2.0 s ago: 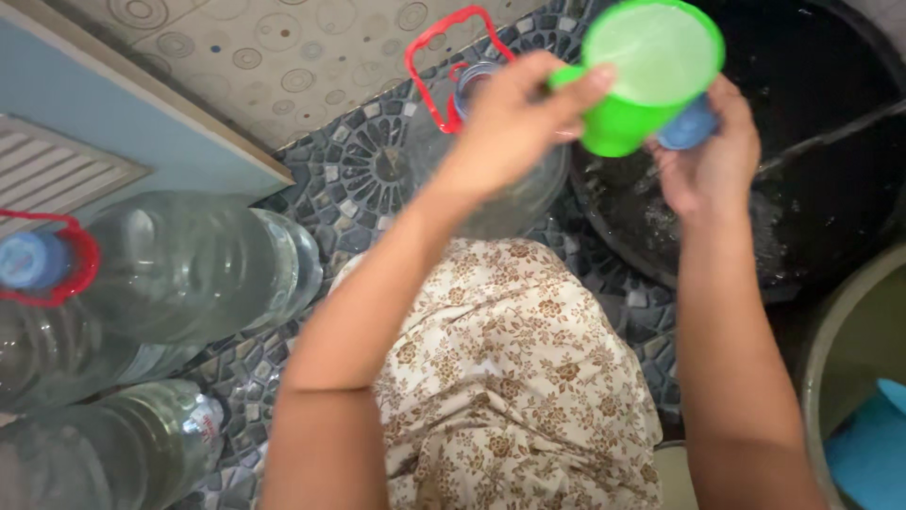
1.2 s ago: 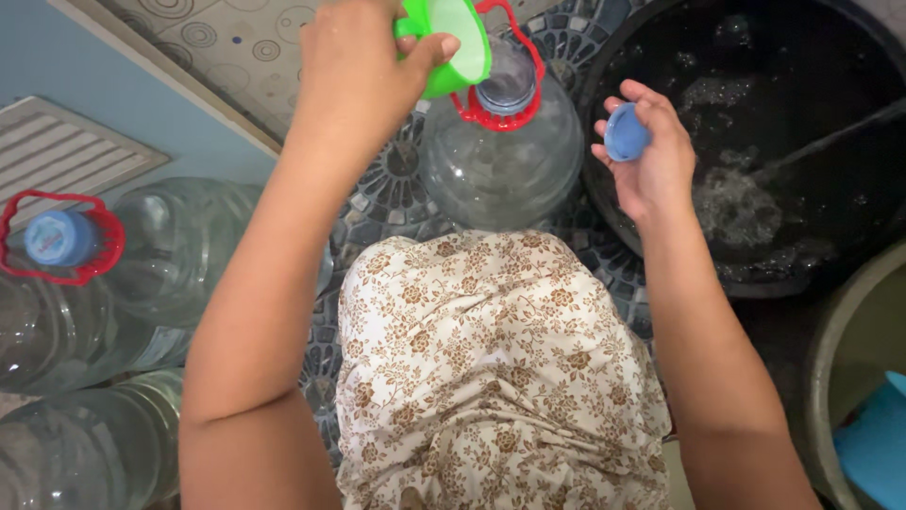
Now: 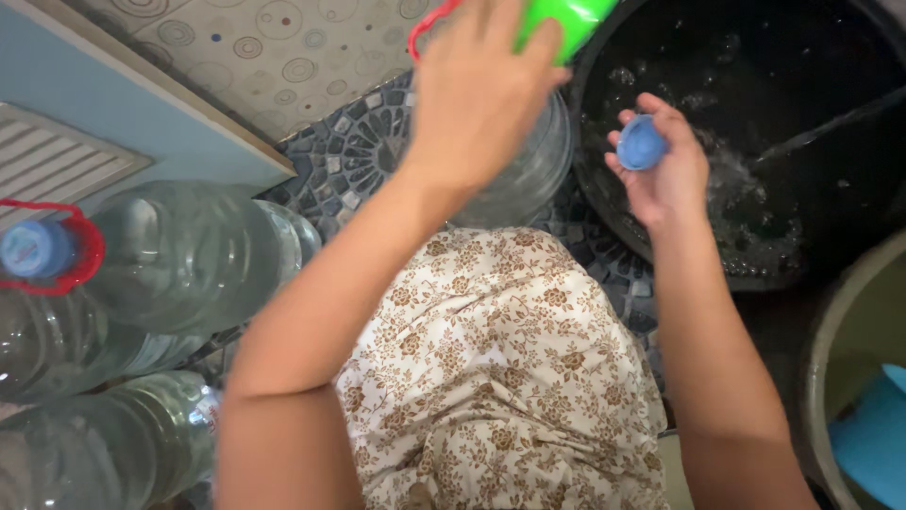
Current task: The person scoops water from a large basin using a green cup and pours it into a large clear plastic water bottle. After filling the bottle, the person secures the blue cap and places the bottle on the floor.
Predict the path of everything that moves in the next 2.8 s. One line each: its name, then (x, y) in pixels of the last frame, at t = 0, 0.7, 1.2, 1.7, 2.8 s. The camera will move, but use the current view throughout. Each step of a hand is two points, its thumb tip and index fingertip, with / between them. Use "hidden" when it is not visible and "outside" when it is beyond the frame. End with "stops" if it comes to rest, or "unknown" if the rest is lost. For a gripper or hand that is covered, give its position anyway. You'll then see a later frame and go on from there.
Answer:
green plastic cup: (566, 21) (648, 180) (702, 118) hidden (456, 4)
blue bottle cap: (641, 143) (744, 201) (713, 165) (576, 80) (546, 90)
left hand: (553, 86)/(542, 44) (641, 183)/(634, 174) (675, 111)/(647, 123) unknown
right hand: (665, 116)/(646, 98) (773, 182)/(763, 170) (743, 131)/(727, 108) (587, 45)/(567, 26) (551, 57)/(529, 44)

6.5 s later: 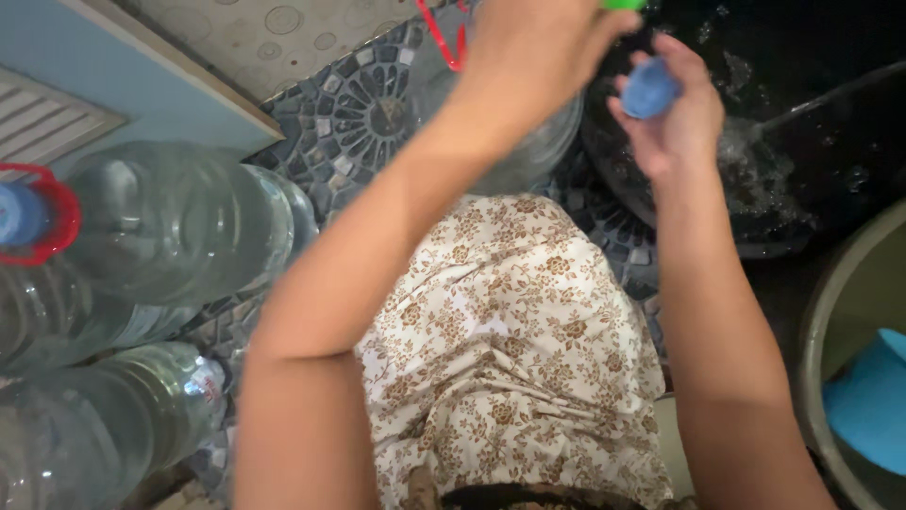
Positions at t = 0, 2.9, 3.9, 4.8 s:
green plastic cup: (623, 4) outside (680, 136) hidden
blue bottle cap: (650, 88) (623, 85) (758, 169) (631, 83)
left hand: (643, 34)/(632, 9) (529, 6)/outside (674, 128)/(653, 133) unknown
right hand: (684, 58)/(668, 42) (650, 52)/(632, 34) (794, 152)/(785, 136) (665, 49)/(644, 32)

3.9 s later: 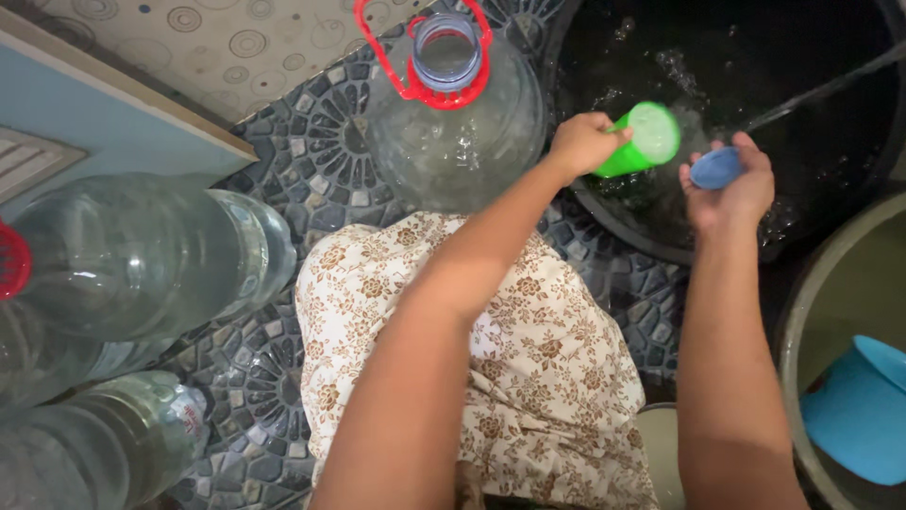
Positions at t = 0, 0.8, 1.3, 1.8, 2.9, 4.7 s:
green plastic cup: (638, 140) hidden hidden hidden (629, 165) hidden
blue bottle cap: (716, 167) (573, 97) (571, 109) (577, 115) (718, 186) (607, 136)
right hand: (748, 149)/(739, 133) (599, 63)/(579, 47) (592, 77)/(574, 62) (598, 83)/(580, 67) (749, 167)/(739, 152) (631, 110)/(616, 95)

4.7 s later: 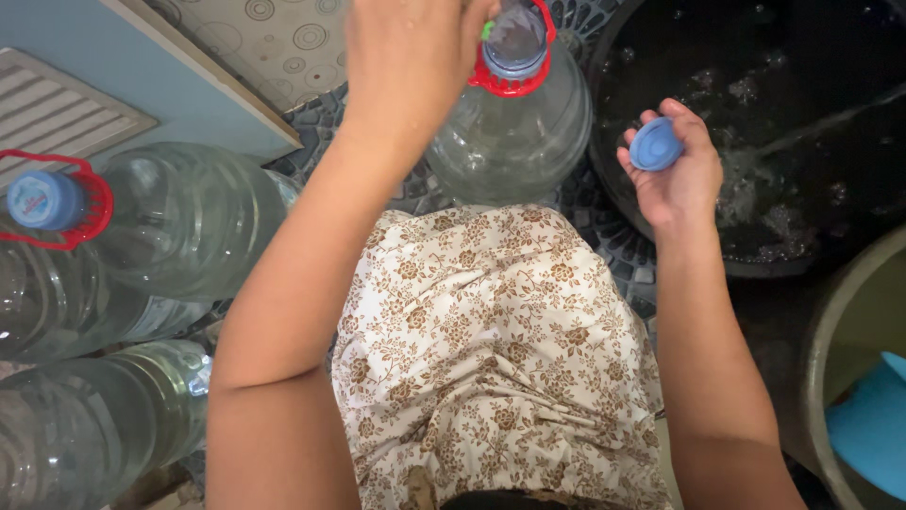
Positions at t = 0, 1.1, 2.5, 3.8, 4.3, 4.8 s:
green plastic cup: hidden (659, 108) hidden (691, 50) (686, 97) (776, 109)
blue bottle cap: (655, 144) (732, 193) (676, 164) (685, 150) (671, 168) (657, 107)
right hand: (684, 121)/(669, 105) (766, 176)/(758, 161) (708, 140)/(692, 124) (724, 131)/(719, 142) (700, 126)/(687, 139) (728, 150)/(749, 138)

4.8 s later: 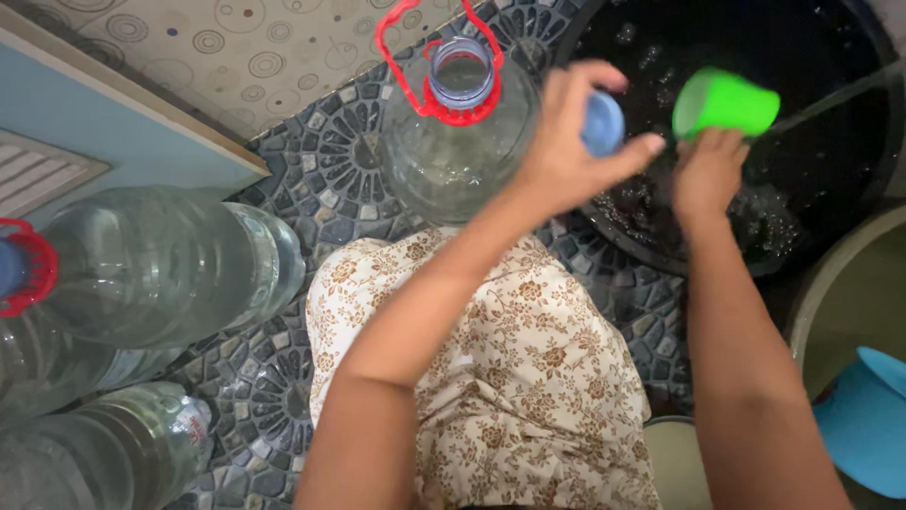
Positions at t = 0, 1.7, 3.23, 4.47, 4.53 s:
green plastic cup: (726, 105) (515, 24) (601, 115) (536, 25) (529, 17)
blue bottle cap: (602, 123) (392, 62) (402, 67) (388, 56) (389, 57)
left hand: (637, 149)/(607, 84) (410, 46)/(379, 28) (416, 60)/(394, 25) (400, 62)/(365, 26) unknown
right hand: (686, 148)/(704, 135) outside/(594, 20) (637, 137)/(631, 141) unknown

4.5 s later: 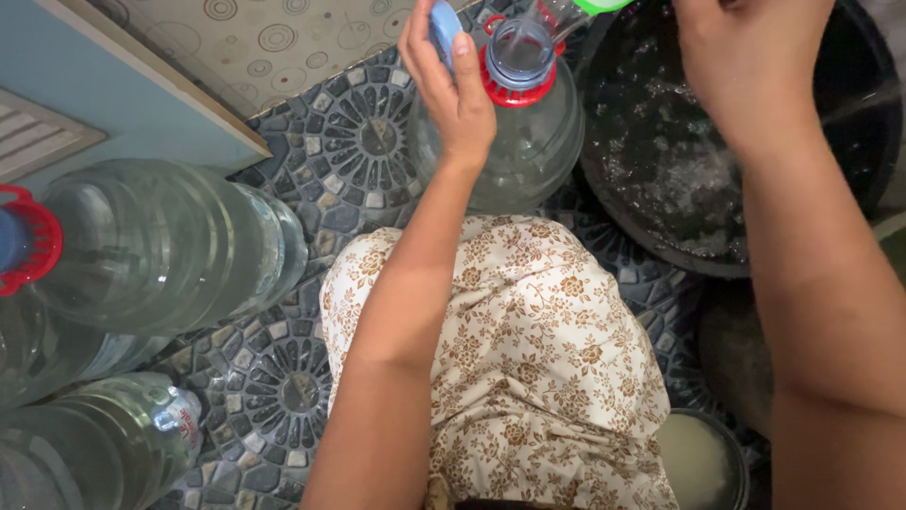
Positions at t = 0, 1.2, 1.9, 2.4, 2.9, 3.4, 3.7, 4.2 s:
green plastic cup: (603, 6) (676, 139) (644, 30) (609, 11) (587, 13) (578, 15) (682, 32) (643, 154)
blue bottle cap: (447, 35) (472, 45) (458, 46) (470, 45) (479, 15) (501, 27) (526, 47) (526, 44)
right hand: outside/(710, 6) (660, 176)/(658, 165) (702, 38)/(693, 49) outside outside (620, 27)/(636, 27) (680, 85)/(694, 80) (663, 170)/(662, 171)

